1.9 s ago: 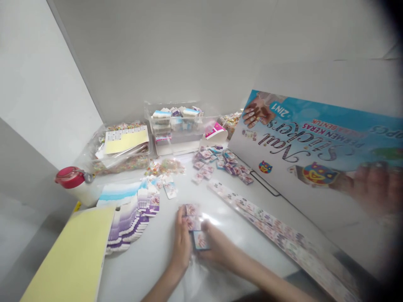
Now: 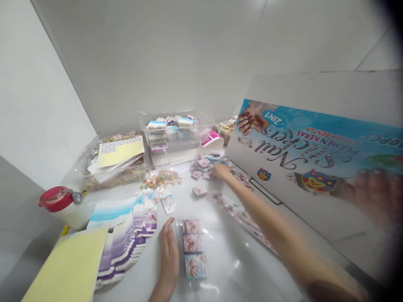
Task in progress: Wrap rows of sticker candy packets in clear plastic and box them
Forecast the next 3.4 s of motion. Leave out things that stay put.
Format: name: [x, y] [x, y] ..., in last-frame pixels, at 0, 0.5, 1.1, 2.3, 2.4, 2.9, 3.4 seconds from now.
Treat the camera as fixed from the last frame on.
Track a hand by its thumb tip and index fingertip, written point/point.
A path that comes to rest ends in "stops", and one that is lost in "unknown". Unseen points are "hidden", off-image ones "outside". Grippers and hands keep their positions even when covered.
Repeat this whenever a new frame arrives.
blue-topped candy packet stack: [195, 190] [197, 190] [199, 190] [203, 187] [212, 187] [202, 184] [238, 236]

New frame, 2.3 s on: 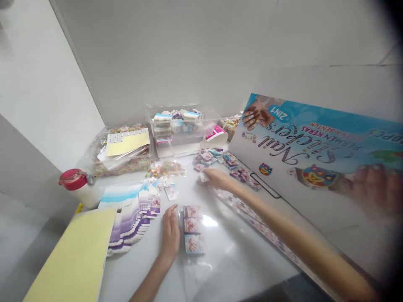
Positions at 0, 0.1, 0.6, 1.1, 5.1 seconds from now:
blue-topped candy packet stack: [204, 177] [213, 177] [203, 175] [233, 219] [195, 262]
left hand: [172, 213]/[176, 207] [172, 213]/[176, 207] [172, 213]/[177, 207] [173, 214]/[176, 206] [180, 215]/[184, 210]
right hand: [207, 184]/[202, 176] [214, 185]/[208, 175] [201, 179]/[203, 175] [233, 231]/[234, 226] [219, 157]/[222, 154]

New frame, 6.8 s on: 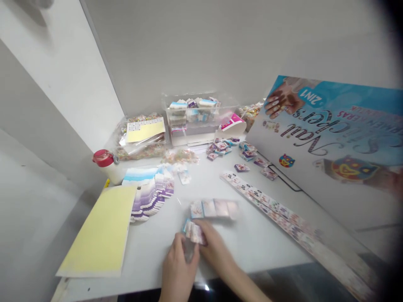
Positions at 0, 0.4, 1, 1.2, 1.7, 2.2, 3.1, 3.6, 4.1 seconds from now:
blue-topped candy packet stack: [209, 209] [211, 209] [210, 209] [210, 209] [210, 210] [210, 211] [208, 212] [206, 212] [201, 212]
blue-topped candy packet stack: [197, 210] [200, 212] [199, 212] [199, 212] [200, 213] [199, 214] [198, 217] [195, 216] [192, 218]
purple-topped candy packet stack: [195, 232] [201, 235] [199, 235] [196, 235] [195, 234] [198, 235] [192, 235] [187, 231] [180, 224]
left hand: [194, 246]/[190, 247] [194, 262]/[199, 274] [193, 253]/[199, 248] [196, 249]/[194, 242] [195, 256]/[199, 257] [195, 255]/[198, 261] [194, 259]/[199, 263] [190, 261]/[193, 264] [191, 269]/[196, 272]
right hand: [201, 244]/[191, 224] [206, 245]/[200, 225] [202, 248]/[201, 228] [199, 246]/[196, 227] [199, 250]/[197, 230] [202, 244]/[201, 228] [199, 245]/[196, 234] [194, 258]/[188, 253] [210, 262]/[198, 261]

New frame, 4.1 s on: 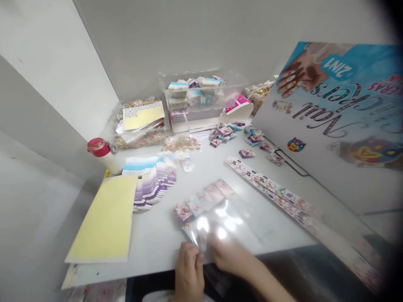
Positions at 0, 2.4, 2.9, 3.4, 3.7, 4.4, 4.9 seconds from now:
clear plastic bag with candy packets: [215, 220] [207, 220] [206, 209] stops
blue-topped candy packet stack: [205, 200] [195, 209] stops
blue-topped candy packet stack: [195, 206] [196, 224] stops
purple-topped candy packet stack: [183, 211] [197, 243] [197, 238] stops
blue-topped candy packet stack: hidden hidden [273, 153] [244, 145] [233, 149] [232, 128] [230, 150]
right hand: [214, 247]/[203, 247] [204, 198]/[201, 194] [273, 154]/[270, 153] [244, 150]/[241, 145] [230, 146]/[235, 146] [231, 125]/[234, 126] [231, 149]/[234, 147]

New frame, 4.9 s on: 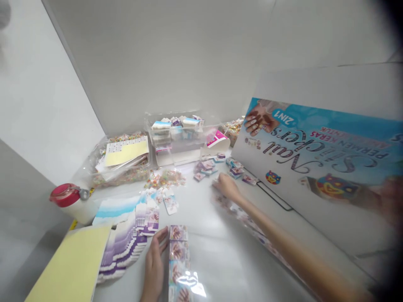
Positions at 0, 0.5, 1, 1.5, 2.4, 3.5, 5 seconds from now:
clear plastic bag with candy packets: [194, 264] [194, 264] [198, 279] [201, 277] [197, 258] [197, 258] [204, 287]
blue-topped candy packet stack: [217, 185] [219, 189] [212, 257] [201, 243] [200, 238] stops
blue-topped candy packet stack: hidden hidden hidden hidden [207, 167] [208, 163] [217, 268]
left hand: [155, 238]/[165, 230] [157, 239]/[166, 228] [173, 243]/[170, 227] [175, 247]/[172, 230] [161, 241]/[167, 236] [160, 238]/[170, 239] [164, 243]/[172, 238]
right hand: [217, 185]/[220, 183] [220, 188]/[222, 185] [218, 268]/[209, 255] [213, 252]/[203, 239] [207, 168]/[208, 163] [206, 164]/[207, 161] [226, 280]/[215, 253]

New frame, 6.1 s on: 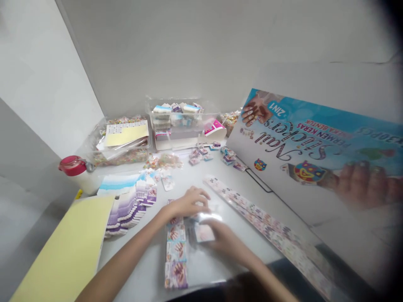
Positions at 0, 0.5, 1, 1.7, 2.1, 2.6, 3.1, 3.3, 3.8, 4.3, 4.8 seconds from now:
clear plastic bag with candy packets: [194, 243] [187, 223] [187, 223] [187, 223] [187, 223] [187, 223] [187, 223] [187, 223] [187, 223] [191, 241] [190, 238]
blue-topped candy packet stack: [203, 232] [198, 221] [192, 218] stops
blue-topped candy packet stack: hidden hidden hidden [210, 159] [193, 157] [193, 150] [193, 150] [194, 151] [221, 225] [205, 243] [194, 234]
left hand: [211, 211]/[209, 216] [169, 190]/[169, 180] [158, 207]/[159, 196] [155, 205]/[158, 196] [155, 205]/[160, 198] [155, 203]/[161, 197] [155, 203]/[162, 198] [156, 205]/[162, 198] stops
right hand: [207, 243]/[199, 225] [199, 228]/[206, 217] [204, 230]/[205, 227] [206, 159]/[208, 156] [193, 162]/[192, 160] [193, 157]/[193, 155] [191, 156]/[191, 152] [191, 155]/[192, 151] [231, 232]/[219, 232] [207, 253]/[210, 234] [205, 252]/[206, 239]

